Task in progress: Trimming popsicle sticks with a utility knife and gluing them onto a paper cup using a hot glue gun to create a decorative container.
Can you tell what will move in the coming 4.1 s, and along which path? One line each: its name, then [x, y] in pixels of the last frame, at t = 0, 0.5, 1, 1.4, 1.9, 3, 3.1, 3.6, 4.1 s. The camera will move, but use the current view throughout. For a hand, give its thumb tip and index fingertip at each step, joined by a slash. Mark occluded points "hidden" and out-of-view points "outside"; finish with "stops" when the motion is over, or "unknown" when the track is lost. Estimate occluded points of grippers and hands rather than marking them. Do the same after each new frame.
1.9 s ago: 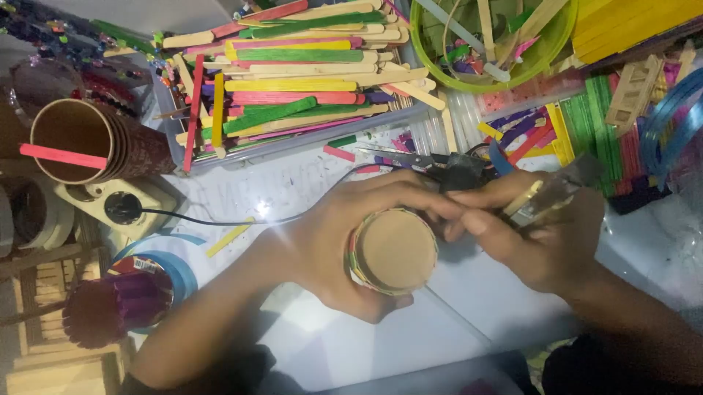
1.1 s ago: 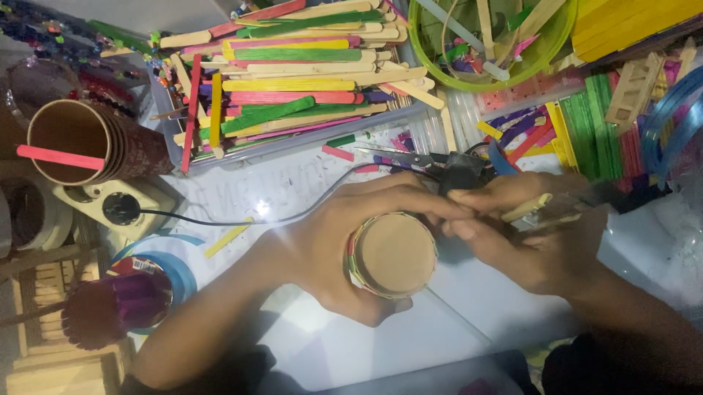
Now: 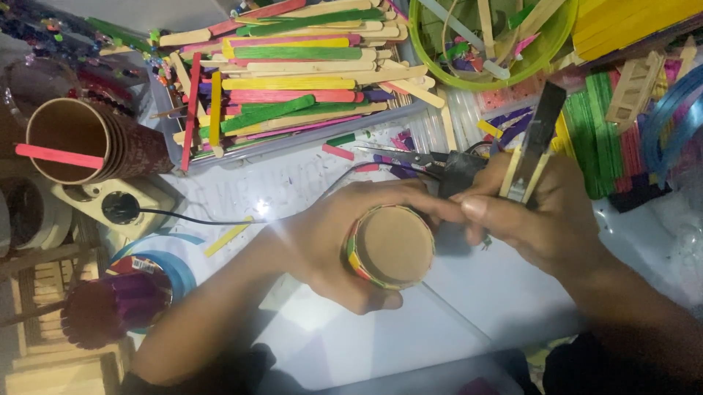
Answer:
paper cup covered with colored sticks: [390, 247] [386, 245] [388, 246] [381, 243] [378, 241] [382, 205] [377, 200] [362, 191] [362, 204]
cream utility knife: [531, 154] [535, 142] [537, 143] [542, 148] [558, 179] [516, 147] [510, 150] [477, 192] [463, 206]
left hand: [390, 306]/[455, 218] [391, 304]/[454, 222] [392, 306]/[454, 226] [384, 298]/[449, 204] [381, 299]/[448, 207] [410, 267]/[408, 167] [412, 265]/[420, 146] [400, 257]/[396, 140] [408, 260]/[393, 163]
right hand: [466, 203]/[461, 212] [465, 201]/[459, 216] [464, 202]/[458, 209] [457, 216]/[455, 187] [455, 210]/[461, 189] [495, 177]/[483, 185] [499, 182]/[490, 180] [486, 194]/[478, 168] [464, 199]/[469, 183]

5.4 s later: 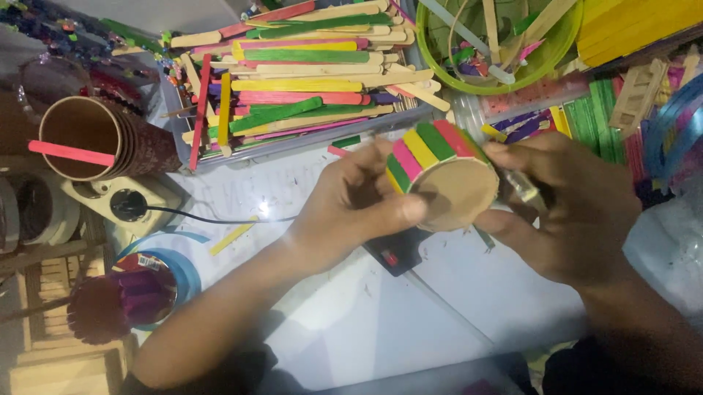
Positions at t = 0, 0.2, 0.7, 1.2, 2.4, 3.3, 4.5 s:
paper cup covered with colored sticks: [442, 176] [409, 172] [383, 177] [375, 187] [380, 180] [371, 181] [370, 174]
cream utility knife: [522, 189] [506, 183] [452, 192] [442, 211] [453, 196] [471, 187] [483, 190]
left hand: [419, 209]/[430, 166] [403, 203]/[422, 172] [390, 198]/[399, 154] [362, 175]/[398, 156] [380, 199]/[389, 158] [372, 197]/[383, 159] [371, 190]/[376, 151]
right hand: [471, 202]/[503, 155] [512, 185]/[508, 171] [483, 192]/[482, 205] [507, 221]/[451, 229] [534, 242]/[473, 210] [530, 264]/[477, 202] [519, 247]/[498, 192]

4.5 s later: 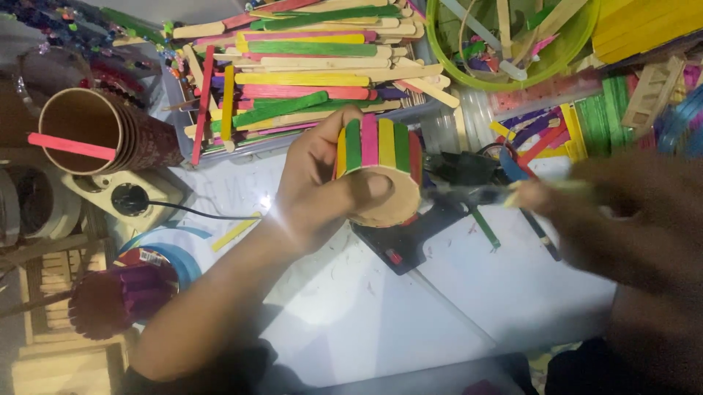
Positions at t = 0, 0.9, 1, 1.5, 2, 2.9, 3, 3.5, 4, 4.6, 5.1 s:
paper cup covered with colored sticks: [379, 171] [371, 174] [371, 176] [396, 163] [408, 170] [431, 188] [437, 179] [446, 184] [427, 192] [439, 187] [433, 190]
cream utility knife: [516, 194] [524, 118] [520, 111] [503, 129] [506, 137] stops
dark sandpaper piece: [470, 172] [470, 172] [470, 172] [470, 172] [486, 181] [481, 209] [509, 195] hidden [453, 213] [444, 225] [447, 212]
short blue ribbon strip: [513, 166] [513, 166] [513, 166] [553, 191] [531, 125] stops
left hand: [381, 188]/[385, 147] [351, 164]/[380, 143] [351, 166]/[399, 139] [368, 191]/[397, 139] [391, 211]/[417, 159] [430, 223]/[451, 190] [429, 223]/[451, 182] [448, 236]/[465, 197] [418, 188]/[442, 195] [418, 197]/[449, 185] [424, 195]/[439, 209]
right hand: [531, 247]/[510, 190] [528, 142]/[521, 116] [520, 126]/[509, 128] [536, 132]/[554, 83] [495, 172]/[492, 156] [470, 174]/[486, 176] [481, 178]/[511, 177] [476, 204]/[502, 190] [435, 197]/[445, 216] [440, 214]/[439, 237] [463, 182]/[472, 180]

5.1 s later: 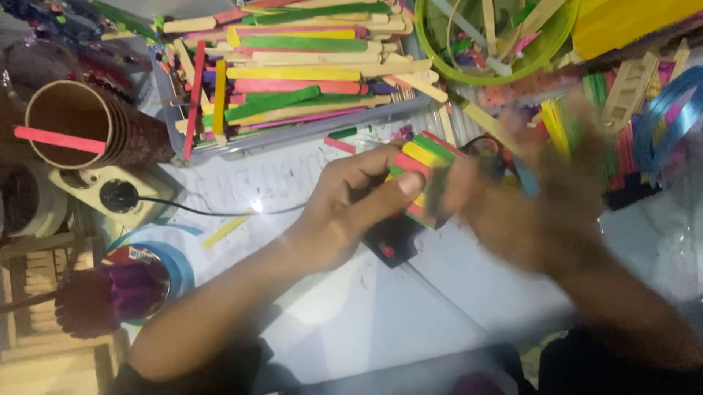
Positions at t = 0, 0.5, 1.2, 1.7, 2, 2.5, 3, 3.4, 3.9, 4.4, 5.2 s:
paper cup covered with colored sticks: [426, 178] [426, 168] [431, 180] [428, 177] [427, 177] [443, 198] [507, 153] [492, 153] [425, 167] [425, 171] [437, 165]
dark sandpaper piece: [442, 189] [526, 117] [451, 198] [439, 191] [441, 182] hidden hidden [503, 130] [432, 184] [429, 188] [485, 180]
left hand: [418, 182]/[431, 196] [410, 168]/[428, 174] [419, 186]/[440, 186] [419, 182]/[438, 187] [416, 179]/[437, 185] [426, 207]/[453, 202] [349, 122]/[386, 127] [369, 142]/[394, 171] [409, 174]/[427, 189] [407, 162]/[422, 195] [420, 180]/[442, 189]
right hand: [454, 175]/[462, 172] [548, 129]/[556, 102] [450, 197]/[449, 198] [434, 194]/[447, 186] [440, 191]/[450, 172] [526, 150]/[522, 138] [511, 196]/[560, 128] [481, 187]/[536, 125] [435, 251]/[457, 183] [447, 191]/[453, 184] [507, 179]/[495, 164]

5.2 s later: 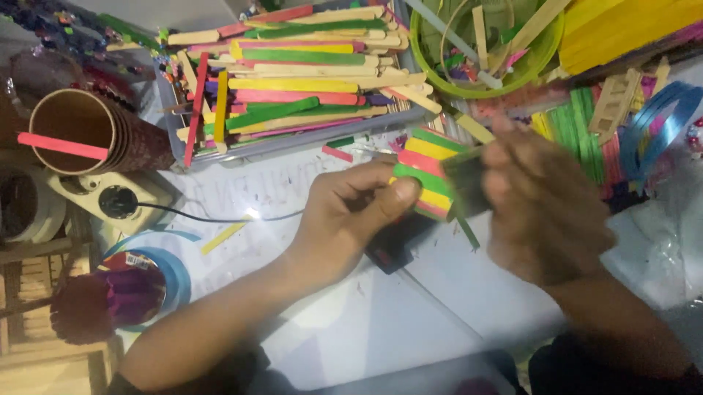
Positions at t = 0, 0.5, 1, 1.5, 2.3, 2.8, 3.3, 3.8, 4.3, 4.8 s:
paper cup covered with colored sticks: [431, 173] [424, 176] [420, 174] [429, 181] [426, 181] [426, 164] [422, 199] [424, 186] [425, 197] [422, 183]
dark sandpaper piece: [467, 183] [454, 180] [441, 191] [533, 115] [499, 147] [481, 157] [449, 200] [451, 206] [449, 199] [437, 202]
left hand: [414, 188]/[435, 196] [427, 207]/[435, 198] [418, 203]/[428, 190] [420, 197]/[436, 183] [421, 216]/[442, 174] [420, 194]/[423, 164] [416, 207]/[424, 203] [420, 200]/[431, 183] [424, 205]/[435, 194] [407, 191]/[431, 174]
right hand: [496, 187]/[486, 173] [467, 152]/[478, 159] [455, 203]/[444, 194] [545, 148]/[556, 124] [502, 158]/[527, 140] [500, 163]/[506, 153] [462, 177]/[479, 164] [417, 223]/[423, 219] [457, 184]/[461, 183] [438, 218]/[434, 218]

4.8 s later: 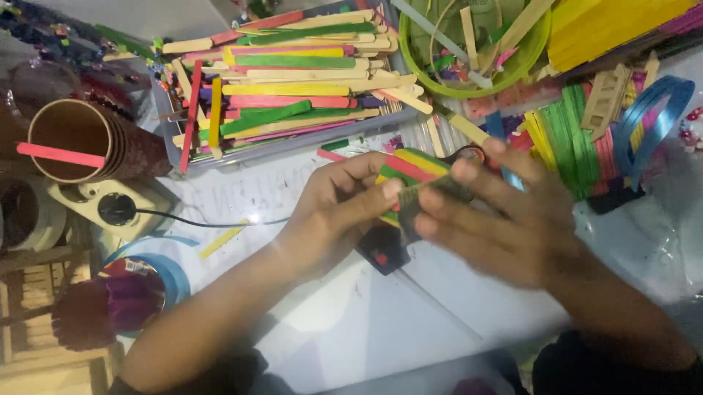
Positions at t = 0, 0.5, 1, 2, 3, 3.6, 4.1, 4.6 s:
dark sandpaper piece: [428, 203] [434, 196] [486, 173] [441, 194] [448, 199] [455, 179] [472, 169] [453, 204]
left hand: [396, 193]/[420, 175] [402, 190]/[415, 185] [384, 179]/[403, 164] [401, 182]/[421, 177] [403, 190]/[422, 182] [407, 187]/[420, 180] [403, 189]/[417, 181] [403, 190]/[424, 178]
right hand: [431, 219]/[425, 219] [445, 169]/[444, 175] [527, 191]/[516, 165] [451, 216]/[432, 208] [435, 198]/[434, 206] [432, 193]/[428, 197] [436, 198]/[441, 196] [406, 236]/[414, 236]

